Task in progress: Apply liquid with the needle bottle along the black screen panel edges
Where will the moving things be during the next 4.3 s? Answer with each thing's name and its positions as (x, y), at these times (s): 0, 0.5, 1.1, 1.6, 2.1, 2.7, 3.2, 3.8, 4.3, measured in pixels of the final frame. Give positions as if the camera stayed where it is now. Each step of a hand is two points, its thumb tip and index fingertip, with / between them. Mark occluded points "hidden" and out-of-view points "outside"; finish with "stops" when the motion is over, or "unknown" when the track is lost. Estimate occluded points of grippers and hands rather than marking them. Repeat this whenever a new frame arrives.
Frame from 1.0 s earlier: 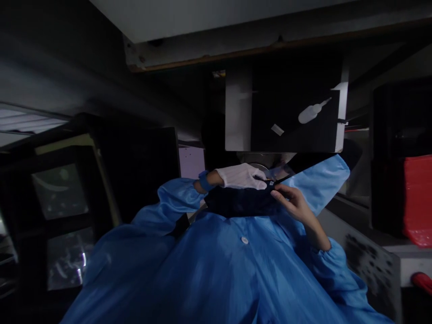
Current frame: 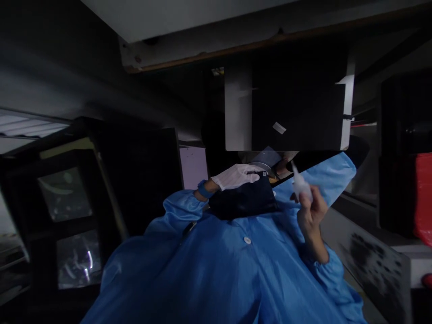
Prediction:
black screen panel: (244, 198) (246, 200) (246, 201) (246, 201) (246, 199) (244, 197) (240, 193) (237, 190) (236, 189)
translucent needle bottle: (301, 186) (289, 208) (289, 208) (290, 209) (289, 209) (285, 207) (283, 208) (283, 210) (286, 215)
left hand: (261, 176)/(264, 172) (262, 184)/(269, 181) (262, 183)/(267, 183) (262, 183)/(268, 186) (262, 181)/(266, 181) (258, 176)/(263, 171) (249, 170)/(255, 165) (241, 166)/(245, 162) (238, 165)/(241, 161)
right hand: (302, 189)/(293, 190) (284, 208)/(283, 206) (283, 206)/(283, 206) (283, 206)/(284, 205) (283, 207)/(284, 207) (280, 207)/(280, 205) (276, 207)/(278, 207) (277, 210)/(279, 211) (280, 214)/(283, 215)

